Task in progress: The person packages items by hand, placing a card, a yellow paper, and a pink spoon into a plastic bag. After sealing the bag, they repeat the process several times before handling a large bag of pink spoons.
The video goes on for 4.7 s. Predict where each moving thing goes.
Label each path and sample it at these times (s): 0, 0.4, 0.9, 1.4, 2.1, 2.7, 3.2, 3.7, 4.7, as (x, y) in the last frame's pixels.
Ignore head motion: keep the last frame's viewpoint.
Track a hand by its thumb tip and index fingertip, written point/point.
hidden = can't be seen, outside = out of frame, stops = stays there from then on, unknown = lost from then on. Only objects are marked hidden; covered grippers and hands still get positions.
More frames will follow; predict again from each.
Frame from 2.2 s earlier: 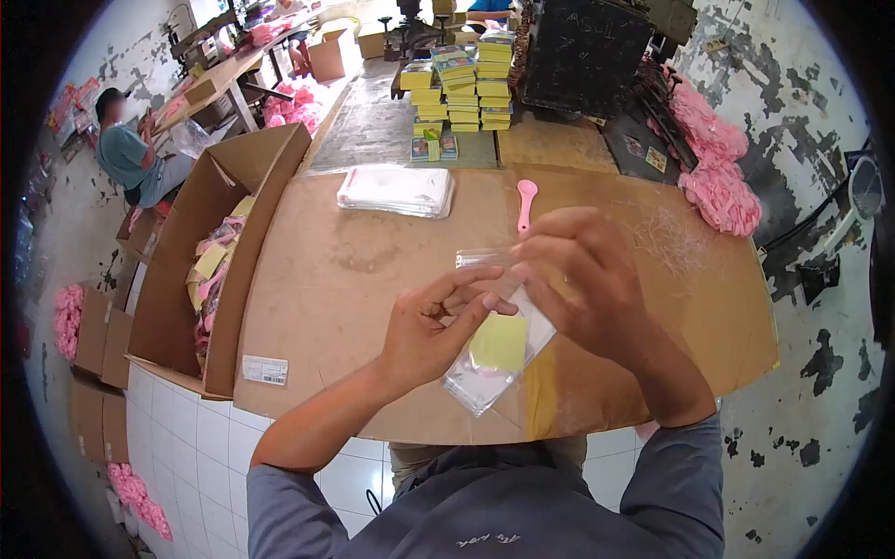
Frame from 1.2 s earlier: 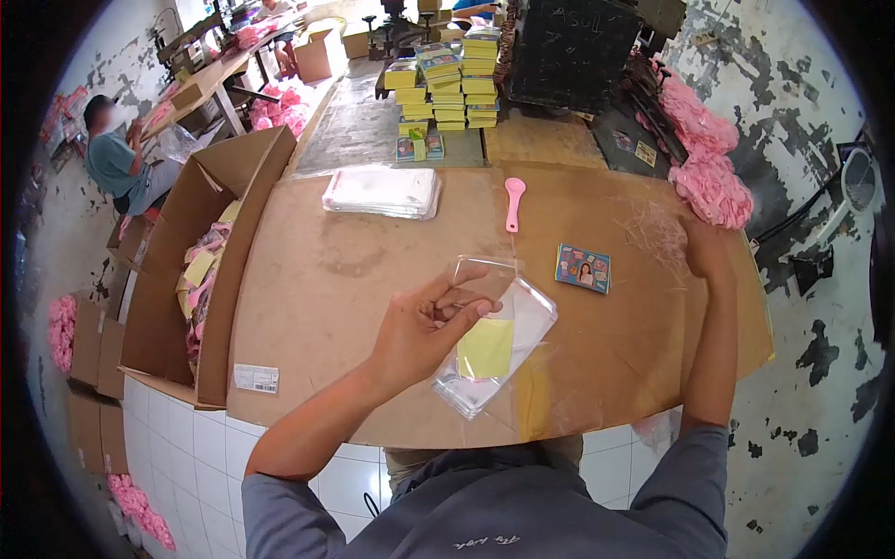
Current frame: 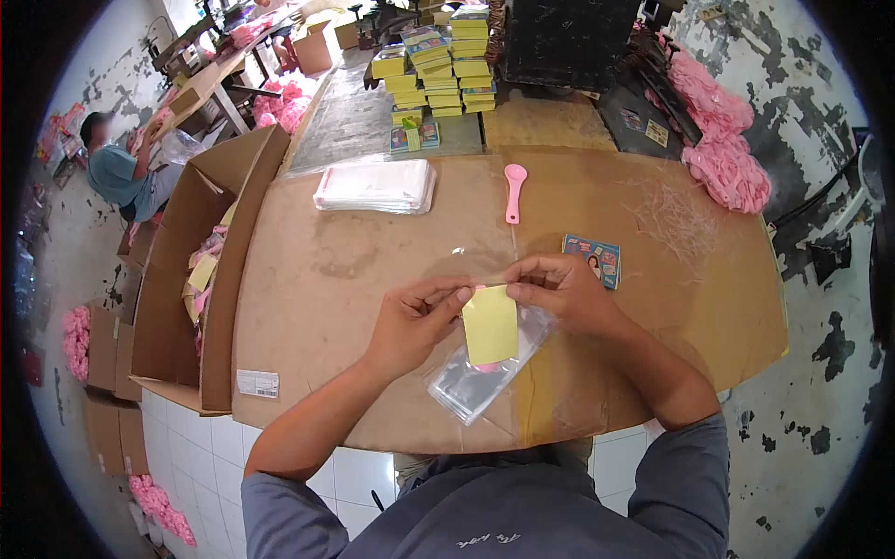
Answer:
clear packet with yellow card and pink spoon: (491, 326) (497, 327) (495, 329) (487, 319) (177, 215) hidden hidden hidden hidden
small clear plastic bag: hidden hidden hidden hidden (497, 348) (497, 349) (478, 333) (471, 343) (452, 342)
blue picture card with yellow back: (594, 261) (594, 261) (594, 261) (594, 261) (594, 261) (596, 259) (538, 285) (530, 291) (455, 332)
left hand: (465, 292)/(477, 284) (463, 303)/(479, 289) (466, 301)/(480, 289) (457, 293)/(470, 280) (212, 217)/(235, 187) (486, 319)/(478, 310) (466, 298)/(472, 280) (480, 310)/(479, 281) (468, 301)/(468, 272)
right hand: (512, 292)/(502, 283) (523, 292)/(509, 286) (517, 294)/(510, 286) (512, 324)/(496, 280) (552, 271)/(549, 251) (605, 256)/(605, 240) (548, 271)/(540, 259) (542, 275)/(535, 260) (520, 223)/(505, 209)

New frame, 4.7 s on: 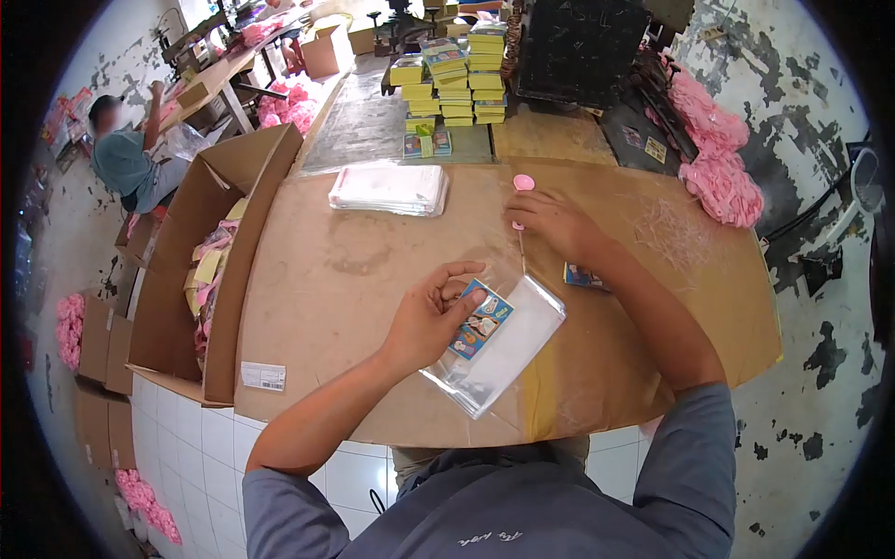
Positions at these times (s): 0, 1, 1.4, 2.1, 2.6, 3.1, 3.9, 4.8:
small clear plastic bag: (466, 335) (471, 329) (481, 338) (509, 329) (499, 359) (504, 341) (499, 338) (510, 329)
blue picture card with yellow back: (478, 319) (477, 323) (477, 323) (504, 330) (495, 357) (505, 343) (511, 347) (527, 319)
pink plastic spoon: (522, 198) (491, 284) (479, 350) (481, 378) (483, 397) (504, 381) (493, 370) (501, 364)
left hand: (481, 297)/(482, 271) (477, 291)/(486, 282) (483, 297)/(493, 283) (493, 314)/(502, 284) (487, 324)/(485, 291) (488, 311)/(490, 281) (481, 303)/(475, 266) (479, 297)/(487, 282)
right hand: (528, 228)/(515, 215) (514, 264)/(509, 233) (517, 302)/(509, 296) (524, 289)/(518, 268) (505, 302)/(501, 285) (679, 243)/(679, 249) (513, 330)/(502, 287) (532, 289)/(522, 282)

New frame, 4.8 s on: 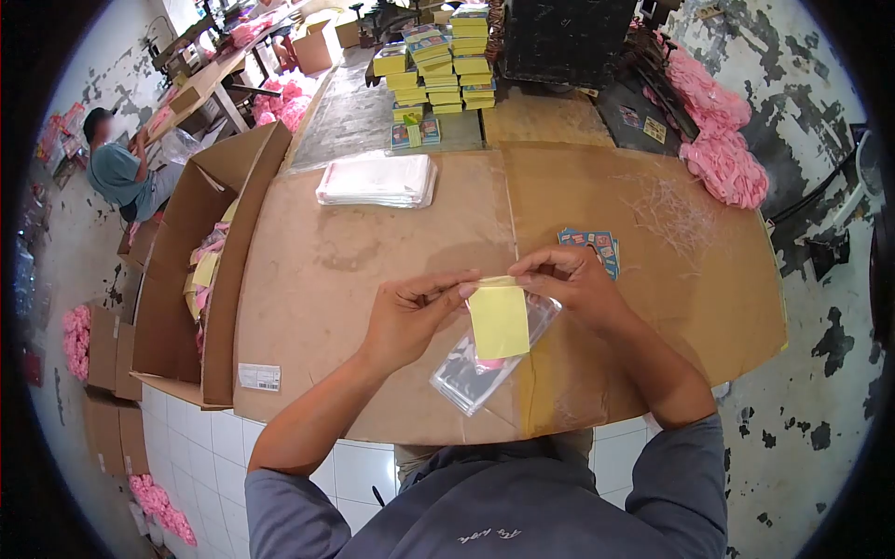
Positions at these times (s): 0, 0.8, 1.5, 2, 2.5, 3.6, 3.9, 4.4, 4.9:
small clear plastic bag: (499, 323) (499, 321) (497, 319) (483, 314) (128, 272) hidden hidden hidden hidden
blue picture card with yellow back: (499, 321) (499, 320) (497, 317) (485, 310) (123, 270) hidden hidden hidden hidden
pink plastic spoon: (491, 361) (492, 358) (490, 360) (477, 361) (159, 281) hidden hidden hidden hidden
large bag of pink spoons: (726, 169) (726, 169) (726, 169) (726, 169) (726, 169) (722, 166) (723, 164) (735, 158) (716, 145)
left hand: (465, 291)/(475, 274) (460, 302)/(476, 289) (468, 298)/(475, 282) (453, 317)/(459, 279) (122, 301)/(113, 287) (306, 364)/(295, 339) (301, 366)/(290, 343) (303, 363)/(294, 340) (339, 350)/(323, 316)
right hand: (522, 280)/(512, 273) (525, 283)/(512, 279) (519, 293)/(509, 271) (531, 314)/(517, 277) (613, 344)/(612, 321) (729, 172)/(736, 164) (749, 154)/(753, 153) (768, 137)/(770, 138) (767, 102)/(761, 86)

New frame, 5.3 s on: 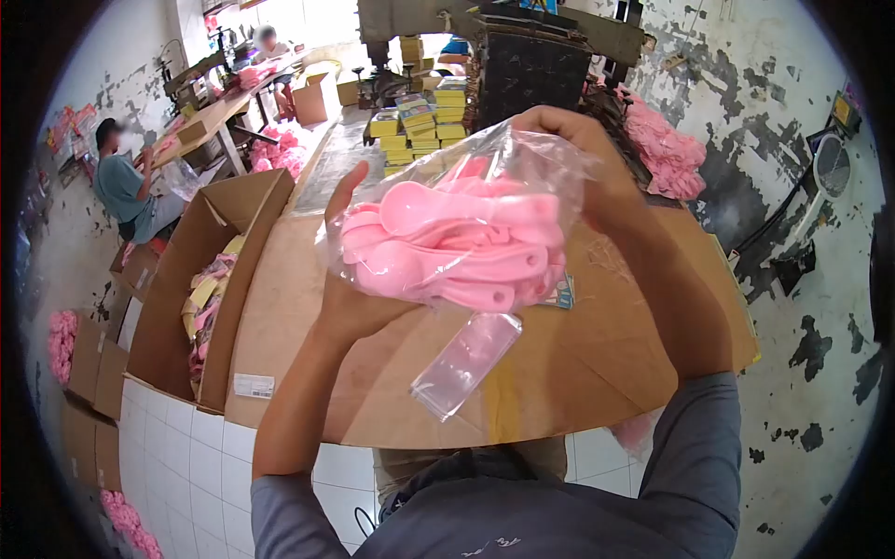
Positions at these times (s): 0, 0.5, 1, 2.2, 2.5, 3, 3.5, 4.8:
large bag of pink spoons: (454, 231) (420, 227) (432, 220) (335, 266) (335, 266) (335, 266) (335, 266) (327, 269)
small clear plastic bag: (467, 365) (467, 365) (467, 365) (467, 365) (455, 381) (457, 358) stops
left hand: (446, 302)/(381, 185) (409, 228)/(371, 180) (407, 208)/(370, 165) (439, 375)/(448, 316) (457, 449)/(483, 389) (456, 383)/(465, 333) (436, 352)/(440, 314) (369, 267)/(361, 246)
right hand: (511, 156)/(503, 140) (471, 223)/(480, 177) (534, 200)/(527, 190) (651, 230)/(647, 222) (648, 226)/(641, 219) (612, 273)/(607, 264) (626, 262)/(625, 261) (559, 238)/(555, 223)

